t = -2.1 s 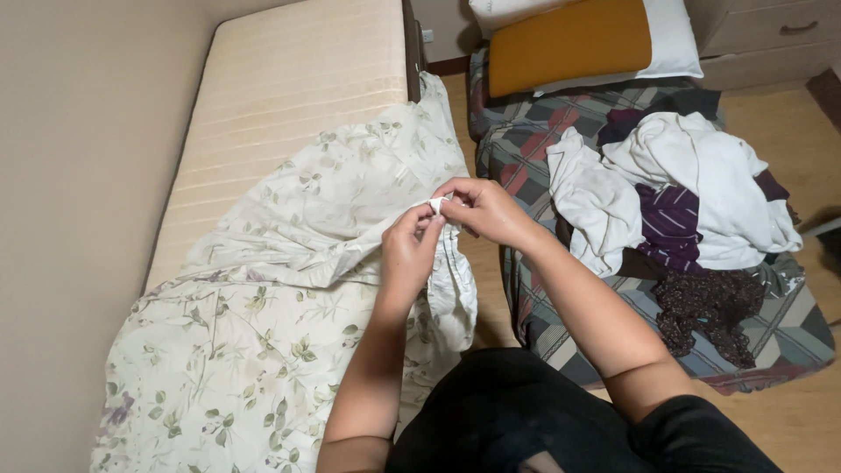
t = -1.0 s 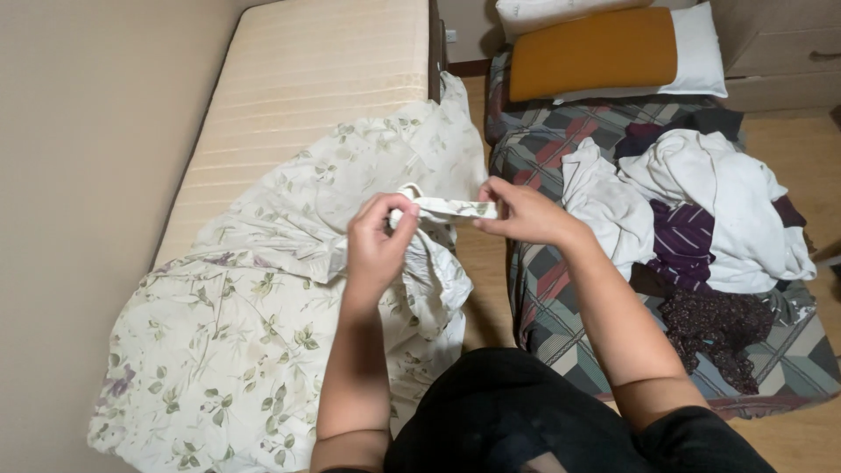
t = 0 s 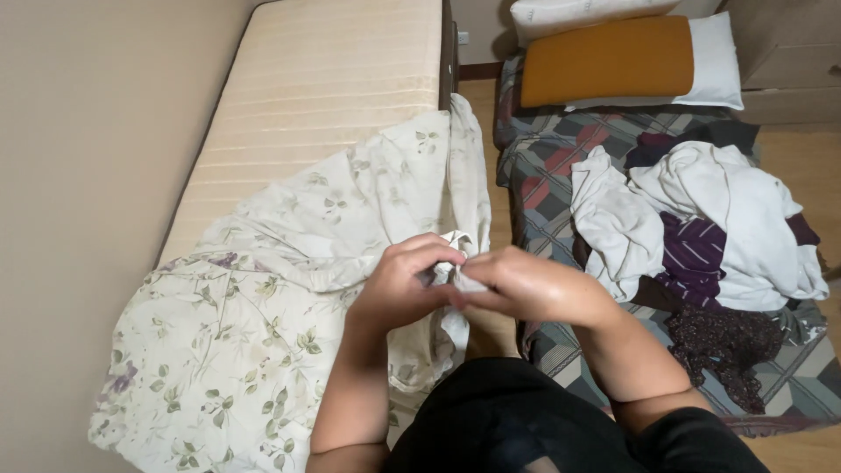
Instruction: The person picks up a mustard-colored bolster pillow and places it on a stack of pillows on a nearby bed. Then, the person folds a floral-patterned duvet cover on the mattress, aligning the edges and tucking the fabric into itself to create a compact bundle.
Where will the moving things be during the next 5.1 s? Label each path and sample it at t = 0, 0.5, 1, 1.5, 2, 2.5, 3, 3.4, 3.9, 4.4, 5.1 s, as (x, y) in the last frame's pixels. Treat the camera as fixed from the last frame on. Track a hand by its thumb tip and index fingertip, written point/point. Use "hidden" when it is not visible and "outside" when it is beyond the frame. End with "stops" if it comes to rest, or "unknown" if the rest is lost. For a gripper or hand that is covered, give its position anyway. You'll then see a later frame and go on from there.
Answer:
white floral duvet cover: (309, 286) (331, 261) (330, 255) (328, 229) (308, 201) (303, 205) (309, 158) (315, 161) (322, 172) (352, 122) (335, 133)
left hand: (474, 304)/(463, 265) (489, 222)/(476, 228) (483, 188)/(462, 193) (482, 147)/(475, 138) (427, 108)/(427, 116) (434, 105)/(431, 110) (439, 54)/(434, 51) (457, 57)/(457, 64) (424, 27)/(430, 35) (471, 3)/(457, 9) (439, 2)/(440, 16)
right hand: (461, 299)/(462, 302) (487, 236)/(495, 221) (524, 155)/(517, 142) (480, 151)/(478, 144) (451, 130)/(459, 112) (478, 89)/(465, 84) (452, 70)/(440, 69) (458, 69)/(460, 51) (469, 59)/(471, 66) (476, 19)/(464, 24) (454, 42)/(464, 33)

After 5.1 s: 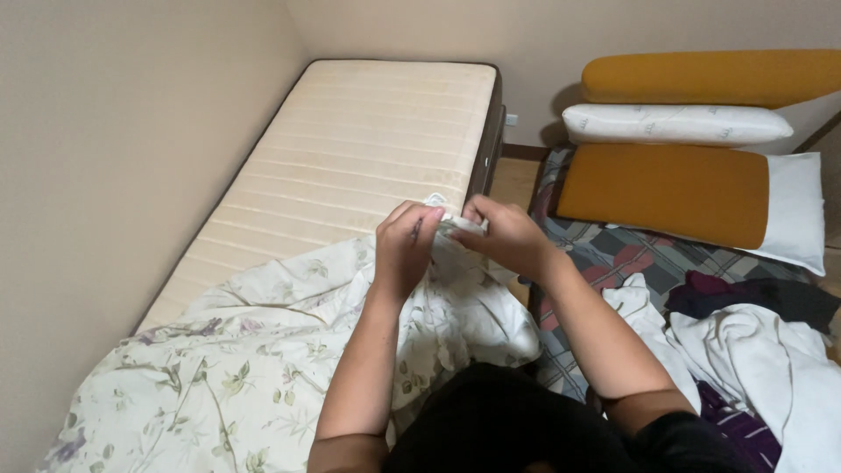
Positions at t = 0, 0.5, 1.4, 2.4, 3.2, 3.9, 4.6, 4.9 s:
white floral duvet cover: (282, 348) (270, 344) (261, 342) (278, 336) (277, 340) (279, 338) (265, 339) (266, 337)
left hand: (440, 206)/(440, 218) (396, 212)/(400, 226) (428, 226)/(413, 217) (459, 232)/(449, 227) (436, 222)/(430, 217) (417, 212)/(418, 220) (455, 243)/(436, 230) (442, 222)/(425, 225)
right hand: (456, 236)/(471, 224) (487, 207)/(483, 205) (420, 228)/(429, 216) (465, 227)/(451, 200) (469, 211)/(464, 209) (474, 228)/(469, 212) (450, 221)/(427, 178) (444, 222)/(427, 183)

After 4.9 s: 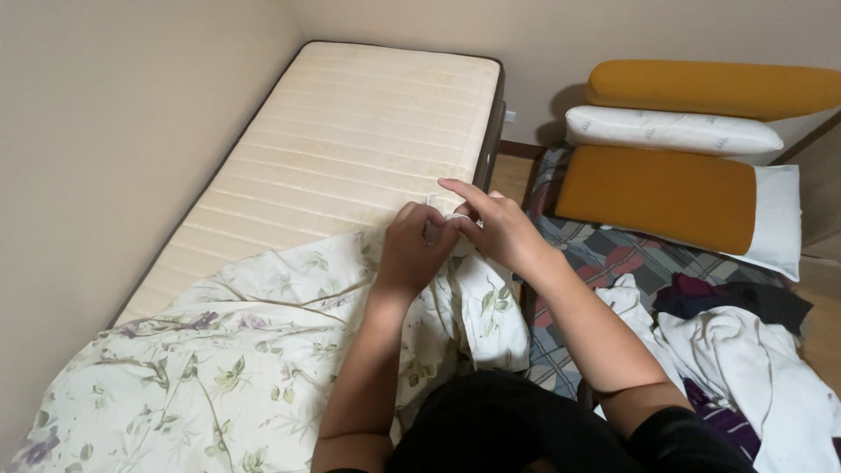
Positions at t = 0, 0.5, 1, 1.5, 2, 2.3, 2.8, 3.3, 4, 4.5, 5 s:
white floral duvet cover: (276, 342) (277, 339) (279, 341) (280, 338) (279, 338) (282, 343) (276, 337) (278, 340) (274, 350) (261, 351) (244, 347)
left hand: (461, 224)/(441, 225) (446, 222)/(444, 223) (456, 235)/(441, 229) (458, 236)/(448, 233) (444, 263)/(429, 262) (446, 246)/(435, 242) (431, 217)/(429, 220) (421, 221)/(418, 217) (441, 218)/(435, 219) (435, 233)/(424, 231) (387, 232)/(384, 233)
right hand: (459, 222)/(444, 181) (467, 233)/(457, 200) (483, 238)/(463, 237) (468, 234)/(468, 218) (480, 227)/(463, 232) (468, 210)/(453, 216) (434, 217)/(440, 203) (463, 208)/(455, 207) (444, 214)/(444, 198) (442, 211)/(434, 210) (401, 231)/(401, 221)

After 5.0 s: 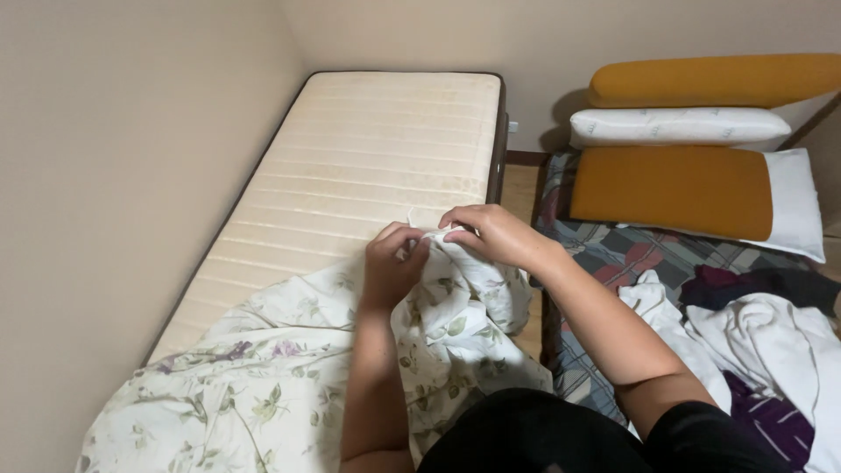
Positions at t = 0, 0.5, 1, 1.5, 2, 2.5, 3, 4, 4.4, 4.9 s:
white floral duvet cover: (300, 360) (301, 354) (312, 335) (332, 325) (355, 320) (370, 313) (378, 322) (379, 326) stops
left hand: (429, 240)/(426, 241) (447, 248)/(434, 240) (467, 224)/(457, 217) (457, 199)/(452, 199) (476, 183)/(481, 186) (504, 154)/(506, 174) (504, 152)/(510, 185) (501, 149)/(504, 144) (514, 161)/(506, 160) (499, 163)/(499, 161)
right hand: (445, 237)/(443, 228) (441, 232)/(439, 237) (455, 215)/(459, 209) (500, 185)/(497, 187) (511, 162)/(497, 168) (511, 162)/(506, 166) (514, 165)/(512, 145) (501, 154)/(501, 148) (499, 160)/(499, 156) (500, 157)/(498, 143)

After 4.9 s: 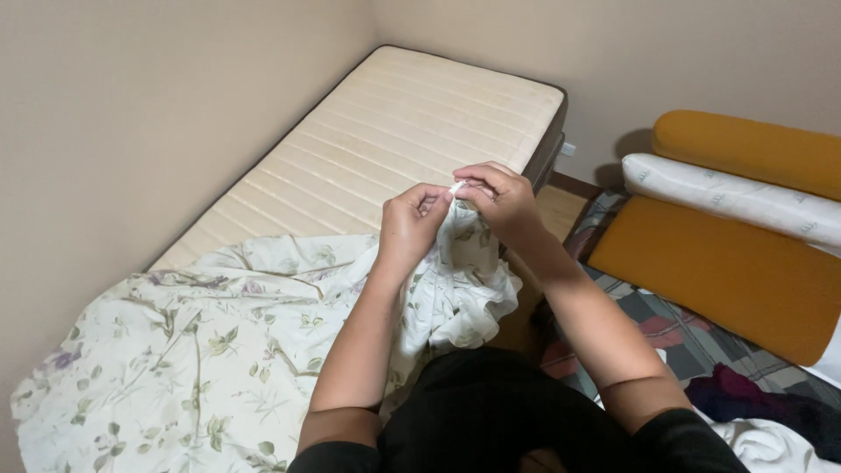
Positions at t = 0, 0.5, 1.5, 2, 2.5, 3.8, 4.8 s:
white floral duvet cover: (263, 331) (238, 333) (206, 330) (196, 359) (183, 396) outside outside
left hand: (449, 195)/(452, 194) (418, 198)/(418, 191) (405, 227)/(402, 209) (418, 258)/(413, 257) (426, 296)/(428, 291) outside outside
right hand: (455, 190)/(456, 175) (419, 196)/(418, 174) (404, 240)/(415, 214) (416, 272)/(430, 254) (447, 324)/(456, 323) outside outside

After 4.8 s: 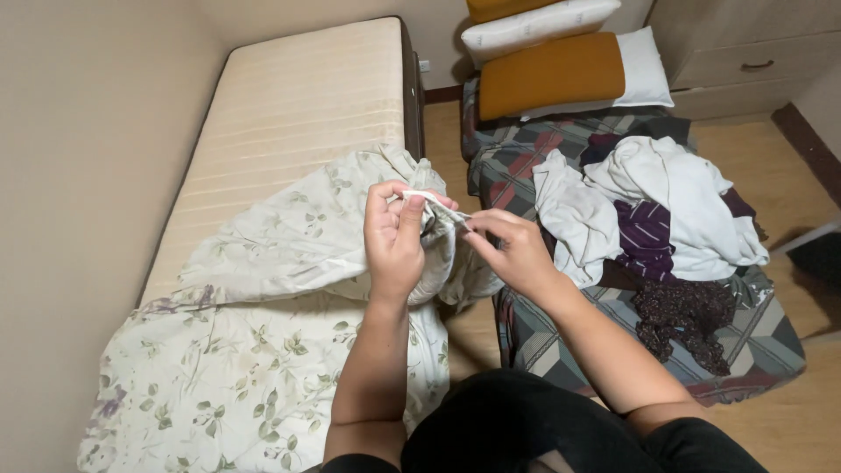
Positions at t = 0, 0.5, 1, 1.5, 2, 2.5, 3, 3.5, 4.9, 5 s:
white floral duvet cover: (296, 300) (290, 311) (279, 310) (288, 304) (290, 287) (294, 295) (308, 322) (319, 331) (232, 337) (231, 347)
left hand: (419, 195)/(414, 193) (402, 197)/(412, 190) (390, 191)/(402, 173) (436, 202)/(434, 206) (455, 184)/(454, 185) (438, 182)/(437, 185) (462, 218)/(462, 222) (474, 239)/(476, 232) (407, 273)/(415, 272) (409, 277)/(418, 276)
right hand: (465, 232)/(463, 226) (466, 225)/(462, 195) (440, 217)/(434, 214) (450, 215)/(452, 203) (456, 224)/(474, 208) (474, 243)/(472, 244) (531, 275)/(530, 276) (540, 291)/(539, 296) (438, 294)/(443, 281) (438, 296)/(441, 287)

